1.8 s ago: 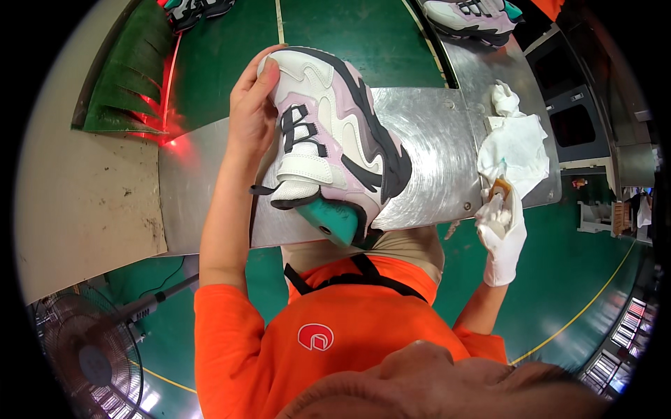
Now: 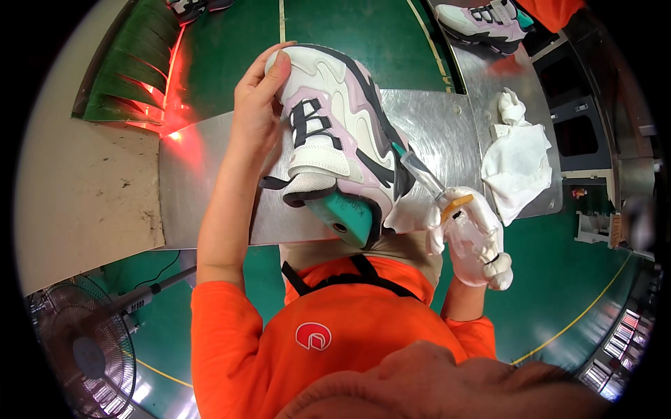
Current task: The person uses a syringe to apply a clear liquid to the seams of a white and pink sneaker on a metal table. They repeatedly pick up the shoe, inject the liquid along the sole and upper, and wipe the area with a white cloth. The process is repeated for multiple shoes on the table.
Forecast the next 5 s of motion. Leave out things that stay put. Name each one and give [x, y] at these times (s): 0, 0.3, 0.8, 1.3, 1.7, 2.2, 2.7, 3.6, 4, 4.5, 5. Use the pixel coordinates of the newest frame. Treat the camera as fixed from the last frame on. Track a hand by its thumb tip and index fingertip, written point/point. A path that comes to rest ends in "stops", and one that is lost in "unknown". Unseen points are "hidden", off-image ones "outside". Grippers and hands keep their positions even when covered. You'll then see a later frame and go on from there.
white and pink sneaker: [338, 141] [342, 138] [362, 86] outside outside outside outside hidden hidden hidden hidden
white and pink sneaker: [483, 26] [483, 26] [483, 26] [483, 26] [497, 29] [382, 83] [372, 185] [294, 205] [302, 207] [307, 213] [309, 213]
syringe with green tip: [432, 185] [495, 174] [491, 174] [503, 181] [493, 177] [496, 168] [501, 173] [427, 203] [426, 210] [436, 214] [438, 223]
left hand: [283, 52]/[293, 44] [285, 55]/[294, 47] [341, 6]/[343, 5] outside [489, 41]/[479, 15] [382, 130]/[337, 98] [316, 164]/[359, 115] [286, 251]/[280, 236] [284, 254]/[285, 251] [285, 260]/[290, 253] [288, 261]/[296, 257]
right hand: [488, 279]/[450, 187] [484, 254]/[492, 180] [439, 201]/[489, 170] [445, 206]/[496, 181] [431, 202]/[486, 178] [440, 184]/[494, 159] [464, 201]/[501, 161] [502, 245]/[440, 190] [511, 249]/[450, 200] [520, 265]/[452, 214] [527, 303]/[449, 229]

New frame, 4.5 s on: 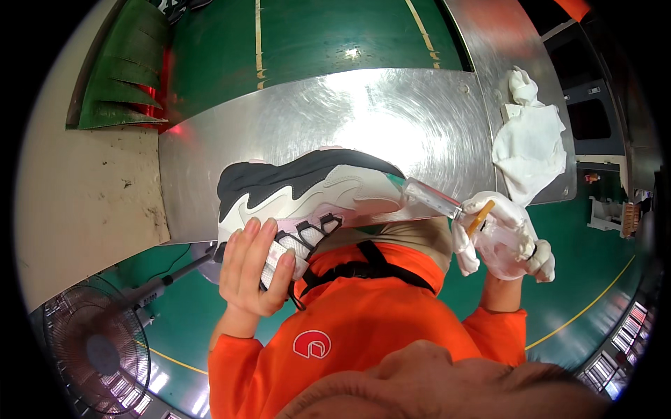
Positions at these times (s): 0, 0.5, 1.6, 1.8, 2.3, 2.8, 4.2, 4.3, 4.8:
white and pink sneaker: [306, 204] [311, 206] [309, 202] [316, 185] [340, 143] [391, 146] [278, 144] [282, 139] [277, 134]
syringe with green tip: [442, 203] [444, 212] [429, 223] [422, 213] [397, 192] [393, 193] [329, 78] [346, 87] [398, 116]
left hand: [286, 253]/[289, 247] [288, 254]/[294, 251] [284, 238]/[290, 226] [285, 227]/[280, 201] [286, 178]/[270, 127] [271, 177]/[286, 103] [209, 80]/[221, 60] [211, 82]/[222, 65] [208, 81]/[227, 68]
right hand: [531, 262]/[460, 203] [537, 301]/[457, 218] [446, 353]/[434, 240] [423, 334]/[427, 239] [393, 294]/[397, 215] [389, 288]/[392, 214] [467, 188]/[361, 71] [444, 165]/[383, 87] [489, 165]/[460, 129]

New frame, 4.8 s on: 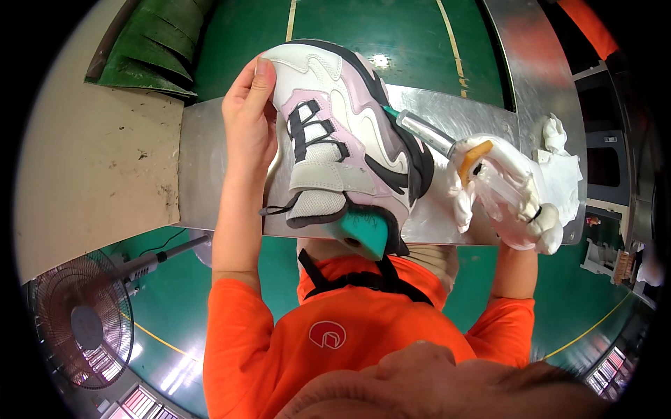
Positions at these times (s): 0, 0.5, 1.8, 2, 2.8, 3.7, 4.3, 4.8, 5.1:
white and pink sneaker: [344, 141] [346, 145] outside stops
syringe with green tip: [433, 137] [442, 154] [530, 211] [535, 203] [538, 184] [547, 222] [585, 236] stops
left hand: [262, 62]/[282, 53] [261, 62]/[280, 55] outside outside outside [482, 7]/[479, 15] outside outside outside
right hand: [511, 203]/[488, 161] [520, 212]/[498, 173] [478, 228]/[515, 210] [478, 223]/[526, 204] [501, 188]/[539, 175] [504, 229]/[549, 215] [568, 227]/[571, 239] [550, 234]/[577, 234] [550, 231]/[581, 235]

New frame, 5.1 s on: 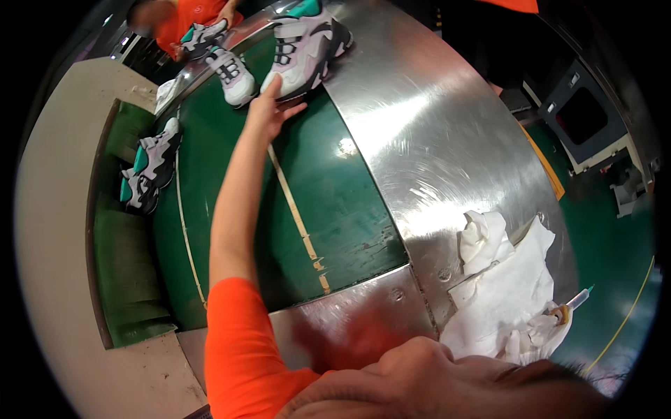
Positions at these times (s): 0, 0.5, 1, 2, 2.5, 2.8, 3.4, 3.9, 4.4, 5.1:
white and pink sneaker: [306, 50] [212, 291] [301, 382] [299, 410] [292, 377] [282, 349] [282, 341] [298, 253] [289, 58] [243, 70]
syringe with green tip: [571, 305] [571, 323] [493, 349] [481, 350] [478, 348] [479, 351] [481, 347] [472, 331] [496, 332] [474, 329]
left hand: [276, 72]/[288, 79] [171, 223]/[183, 167] [322, 318]/[359, 309] [303, 390]/[341, 359] [283, 346]/[325, 323] [254, 298]/[299, 292] [235, 294]/[273, 286] [222, 218]/[236, 201] [292, 83]/[285, 96] [358, 265]/[367, 244]
right hand: [518, 332]/[568, 305] [505, 333]/[565, 318] [437, 382]/[491, 348] [424, 387]/[476, 355] [424, 387]/[473, 352] [424, 387]/[475, 355] [427, 384]/[475, 349] [429, 350]/[477, 327] [420, 366]/[475, 336] [410, 364]/[468, 326]

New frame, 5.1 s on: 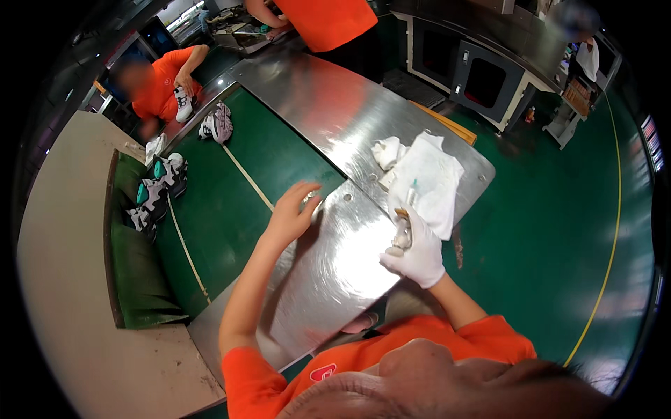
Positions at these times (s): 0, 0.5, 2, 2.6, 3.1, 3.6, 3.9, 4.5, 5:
white and pink sneaker: hidden hidden hidden hidden [330, 112] [330, 112] [330, 112] [338, 109] [304, 289]
syringe with green tip: [408, 205] [422, 205] [397, 195] hidden hidden [396, 203] [397, 206] stops
left hand: [316, 199]/[318, 186] [367, 151]/[365, 137] [334, 254]/[328, 233] [345, 244]/[339, 224] [344, 245]/[338, 224] [341, 253]/[335, 232] [328, 255]/[325, 234] [337, 129]/[311, 114] [320, 313]/[285, 296]
right hand: [381, 258]/[403, 206] [413, 247]/[417, 195] [379, 227]/[398, 185] [382, 224]/[394, 185] [381, 225]/[393, 185] [379, 237]/[394, 194] [370, 250]/[393, 201] [362, 259]/[386, 206] [379, 249]/[389, 205]

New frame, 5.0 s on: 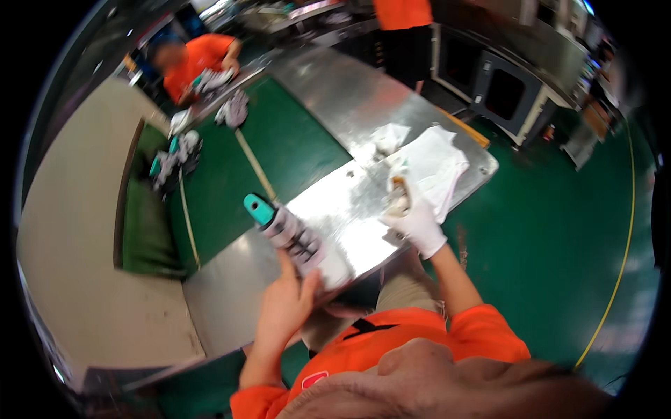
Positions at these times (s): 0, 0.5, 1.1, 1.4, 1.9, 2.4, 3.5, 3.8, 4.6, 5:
white and pink sneaker: [299, 243] [296, 269] [288, 288] [287, 288] [294, 288] [298, 291] [290, 292] [293, 288] stops
syringe with green tip: [399, 184] [420, 197] [364, 254] [364, 258] [372, 262] [387, 261] [361, 185] [429, 203] [386, 257] [383, 257]
left hand: [311, 273]/[281, 254] [282, 289]/[273, 270] [290, 321]/[288, 316] [289, 322]/[290, 317] [287, 323]/[287, 317] [289, 327]/[290, 320] [288, 319]/[290, 312] stops
right hand: [377, 221]/[392, 182] [409, 241]/[415, 194] [438, 242]/[378, 247] [435, 249]/[380, 250] [433, 261]/[386, 262] [457, 256]/[408, 258] [361, 243]/[358, 179] [425, 249]/[430, 204] [487, 266]/[399, 249] [480, 265]/[394, 252]

